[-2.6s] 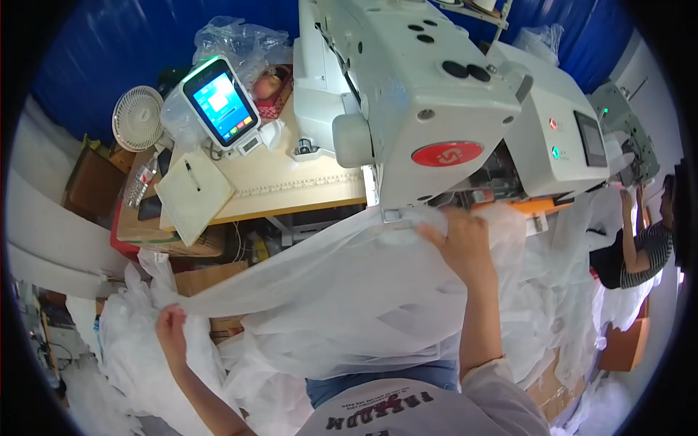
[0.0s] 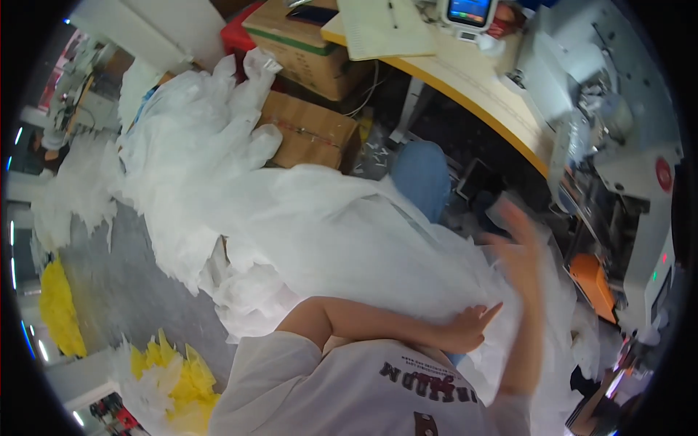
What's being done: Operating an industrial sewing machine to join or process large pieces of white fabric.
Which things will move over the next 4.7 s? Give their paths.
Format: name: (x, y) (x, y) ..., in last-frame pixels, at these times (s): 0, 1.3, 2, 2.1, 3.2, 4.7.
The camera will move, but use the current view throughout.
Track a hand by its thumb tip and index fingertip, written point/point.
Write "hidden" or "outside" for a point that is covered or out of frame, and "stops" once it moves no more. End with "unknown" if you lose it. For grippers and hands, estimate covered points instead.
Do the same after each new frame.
sheer white fabric piece: (365, 249) (484, 249) (514, 216) (516, 214) (442, 209) (490, 213)
left hand: (476, 334)/(492, 306) (431, 195)/(435, 185) (501, 141)/(490, 145) (503, 145)/(493, 148) (297, 83)/(292, 87) (298, 131)/(296, 124)
right hand: (508, 242)/(521, 219) (581, 242)/(566, 249) (583, 207)/(577, 211) (581, 208)/(575, 210) (580, 254)/(590, 250) (582, 227)/(591, 220)

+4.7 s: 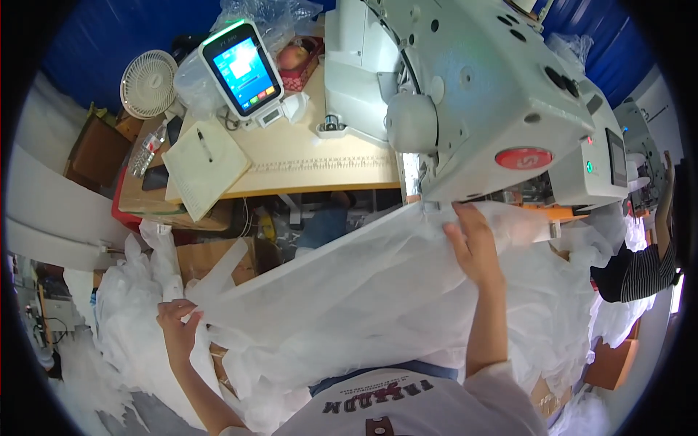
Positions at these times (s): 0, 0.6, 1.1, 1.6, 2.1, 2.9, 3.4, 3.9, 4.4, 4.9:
sheer white fabric piece: (354, 294) (375, 308) (375, 296) (393, 280) (373, 289) (366, 283) (372, 277) (369, 288) (390, 268) (527, 315)
sheer white fabric piece: hidden hidden hidden hidden hidden hidden hidden (161, 332) (192, 345) (300, 326)
left hand: (195, 313)/(190, 310) (230, 289)/(230, 287) (228, 260)/(222, 267) (238, 272)/(236, 268) (198, 309)/(197, 307) (222, 251)/(221, 259) (279, 219)/(278, 224) (181, 303)/(168, 298) (249, 310)/(254, 312) (466, 315)/(452, 293)
right hand: (461, 226)/(467, 211) (484, 265)/(484, 260) (508, 209)/(511, 217) (526, 192)/(534, 188) (460, 202)/(470, 193) (489, 209)/(492, 210) (530, 200)/(533, 188) (555, 202)/(560, 200) (510, 272)/(508, 259) (495, 272)/(492, 247)

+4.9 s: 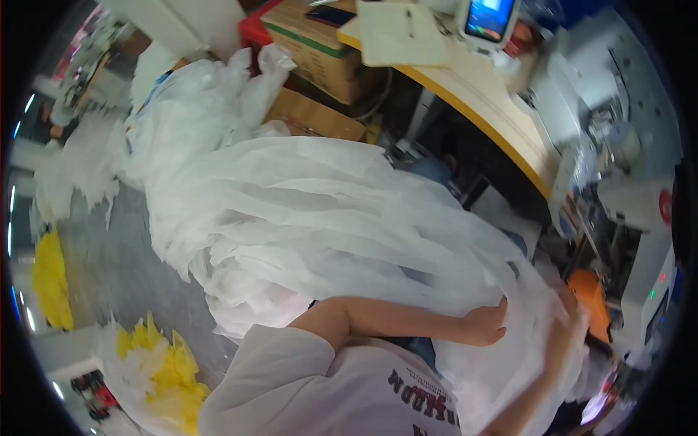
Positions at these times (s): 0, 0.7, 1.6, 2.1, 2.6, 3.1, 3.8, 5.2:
sheer white fabric piece: (360, 229) (448, 253) (488, 261) (484, 228) (485, 235) (470, 277) (510, 254) (465, 258)
left hand: (501, 327)/(502, 301) (433, 210)/(447, 198) (423, 143)/(423, 142) (385, 108)/(386, 102) (312, 116)/(311, 112) (323, 114)/(324, 108) (432, 119)/(414, 120) (356, 142)/(361, 139)
right hand: (546, 310)/(558, 289) (516, 256)/(524, 238) (574, 251)/(566, 257) (566, 240)/(561, 245) (577, 238)/(578, 239) (564, 257)/(574, 261) (602, 270)/(603, 277) (546, 290)/(546, 292)

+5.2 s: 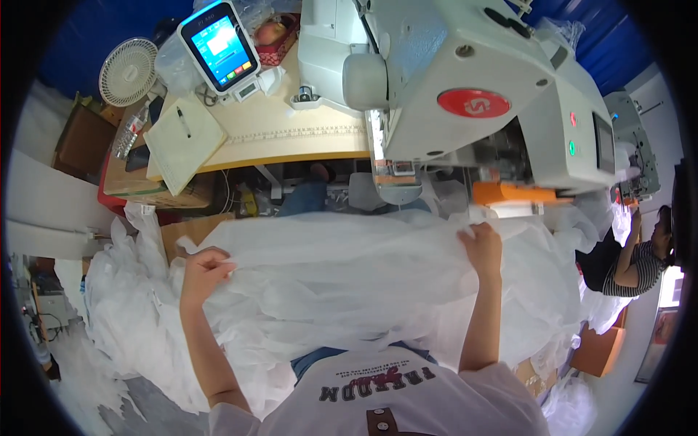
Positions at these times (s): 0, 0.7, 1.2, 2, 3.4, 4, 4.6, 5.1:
sheer white fabric piece: (349, 278) (358, 253) (333, 272) (356, 275) (358, 247) (436, 212) (433, 242) (427, 226)
sheer white fabric piece: hidden hidden (207, 404) (207, 404) (207, 404) (207, 404) (207, 404) (271, 369)
left hand: (211, 257)/(213, 252) (241, 201)/(237, 207) (247, 274)/(243, 275) (207, 258)/(209, 258) (257, 262)/(270, 254) (283, 332)/(257, 326) (138, 353)/(131, 359) (310, 311)/(281, 308)
right hand: (459, 229)/(463, 230) (501, 172)/(509, 180) (495, 158)/(512, 151) (461, 209)/(466, 203) (518, 180)/(526, 173) (544, 243)/(546, 233) (448, 231)/(445, 218) (378, 274)/(372, 268)

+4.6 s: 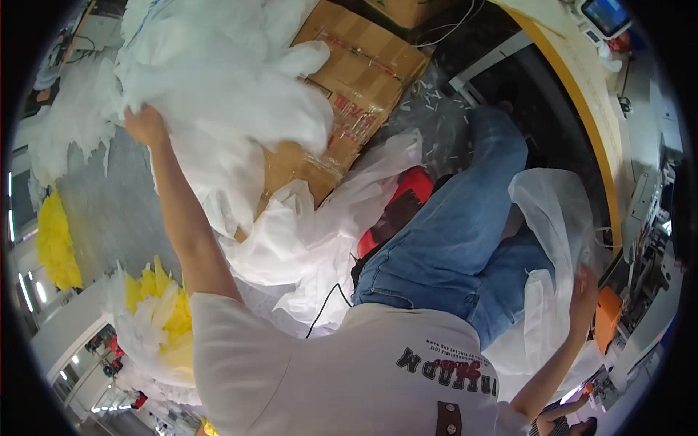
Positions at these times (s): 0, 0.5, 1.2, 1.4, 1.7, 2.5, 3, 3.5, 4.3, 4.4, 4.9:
sheer white fabric piece: (551, 267) (559, 254) (559, 254) (559, 254) (559, 254) (559, 254) (559, 254) (559, 254) hidden hidden hidden
sheer white fabric piece: (305, 238) (303, 231) (315, 229) (258, 210) (263, 161) (437, 177) (509, 268) (533, 256) (555, 238) (557, 242) (582, 249)
left hand: (163, 107)/(147, 110) (380, 201)/(358, 175) (295, 232)/(291, 227) (172, 179)/(166, 176) outside (364, 87)/(365, 99) (560, 260)/(575, 247) (520, 264)/(512, 254) (511, 172)/(509, 174) (520, 169)/(518, 171) (592, 180)/(585, 180)
right hand: (579, 279)/(583, 269) (525, 255)/(523, 245) (504, 256)/(503, 246) (497, 251)/(496, 240) (492, 255)/(492, 245) (493, 161)/(527, 127) (596, 294)/(596, 293) (562, 323)/(564, 322) (585, 273)/(581, 272) (590, 277)/(586, 275) (622, 268)/(625, 263)

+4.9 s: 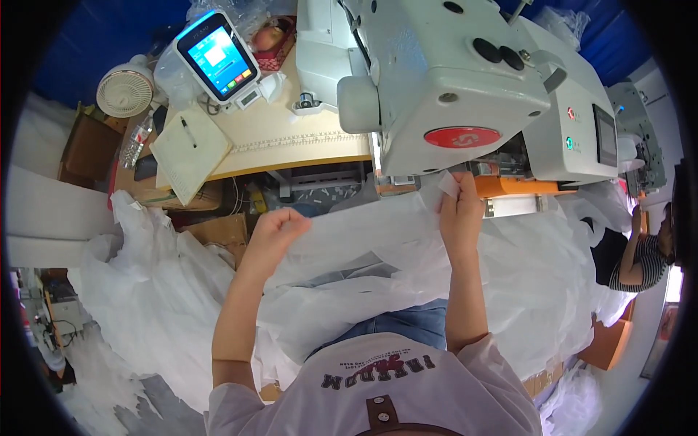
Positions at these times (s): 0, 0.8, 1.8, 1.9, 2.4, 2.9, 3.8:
sheer white fabric piece: (360, 259) (322, 265) (354, 258) (363, 257) (369, 245) (337, 261) (344, 252)
left hand: (305, 223)/(307, 226) (225, 312)/(228, 313) (236, 239)/(231, 245) (245, 234)/(238, 240) (248, 236)/(245, 233) (193, 291)/(196, 288) (216, 238)/(211, 243)
right hand: (453, 189)/(449, 183) (441, 184)/(449, 182) (470, 185)/(478, 186) (480, 184)/(486, 184) (505, 171)/(519, 162) (447, 195)/(454, 183) (468, 191)/(476, 193)

